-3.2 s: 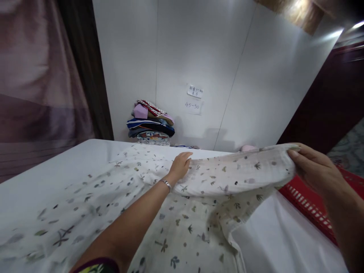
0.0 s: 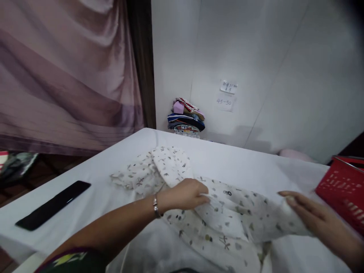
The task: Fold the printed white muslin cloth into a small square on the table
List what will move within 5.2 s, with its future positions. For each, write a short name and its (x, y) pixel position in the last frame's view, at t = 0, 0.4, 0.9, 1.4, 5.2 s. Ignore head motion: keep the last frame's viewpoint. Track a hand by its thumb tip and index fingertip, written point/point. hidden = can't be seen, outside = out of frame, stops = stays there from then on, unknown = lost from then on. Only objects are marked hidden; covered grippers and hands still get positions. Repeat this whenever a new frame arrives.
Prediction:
printed white muslin cloth: (208, 212) (188, 186) (195, 205) (202, 205) (207, 211)
left hand: (209, 200)/(200, 202) (222, 221)/(221, 216) (204, 191)/(206, 191) (187, 199)/(183, 202) (145, 167)/(142, 163)
right hand: (288, 202)/(279, 198) (223, 222)/(215, 211) unknown

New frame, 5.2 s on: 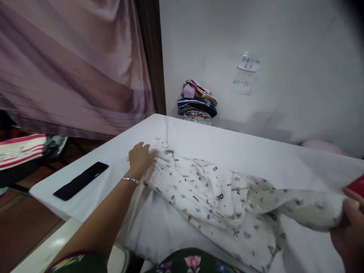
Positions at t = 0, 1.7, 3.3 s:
printed white muslin cloth: (219, 199) (201, 180) hidden
left hand: (156, 151)/(153, 147) (223, 212)/(222, 211) unknown
right hand: (348, 198)/(350, 188) outside unknown

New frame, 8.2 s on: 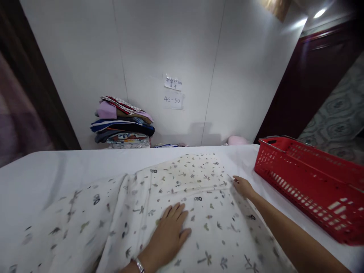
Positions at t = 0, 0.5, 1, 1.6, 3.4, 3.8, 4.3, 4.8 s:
printed white muslin cloth: (156, 209) (157, 206) (158, 199) (156, 202) (156, 206) (154, 213) (144, 223) (146, 231)
left hand: (188, 231)/(189, 214) (186, 232)/(188, 214) (184, 233)/(189, 214) (186, 232)/(188, 215) (188, 231)/(189, 215) (189, 230)/(189, 214) (194, 244)/(192, 222) outside

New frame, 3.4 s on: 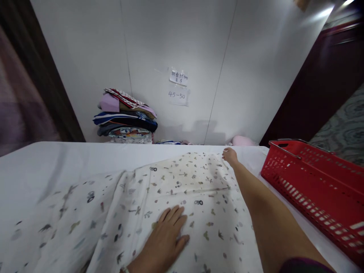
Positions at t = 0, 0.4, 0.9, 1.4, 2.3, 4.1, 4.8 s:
printed white muslin cloth: (154, 206) (151, 213) (140, 224) (140, 234) (157, 234) (155, 87) (182, 192)
left hand: (186, 237)/(188, 218) (187, 236)/(188, 217) (192, 255)/(191, 227) outside outside outside (127, 242)/(145, 240)

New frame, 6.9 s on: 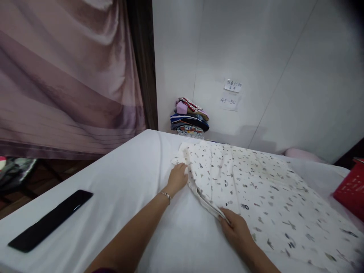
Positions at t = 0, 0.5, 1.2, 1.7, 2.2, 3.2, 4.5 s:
printed white muslin cloth: (253, 193) (250, 187) (242, 189) (237, 191) (226, 187) (227, 183) (223, 184)
left hand: (185, 175)/(188, 167) (188, 160)/(187, 156) (173, 147)/(173, 150) (158, 161)/(160, 165) (151, 163)/(158, 168) (149, 188)/(147, 181) (150, 181)/(152, 175)
right hand: (222, 217)/(215, 211) (221, 218)/(216, 210) (219, 218)/(214, 214) (177, 195)/(173, 187) (155, 187)/(157, 178) (160, 185)/(158, 182) (158, 188)/(153, 181)

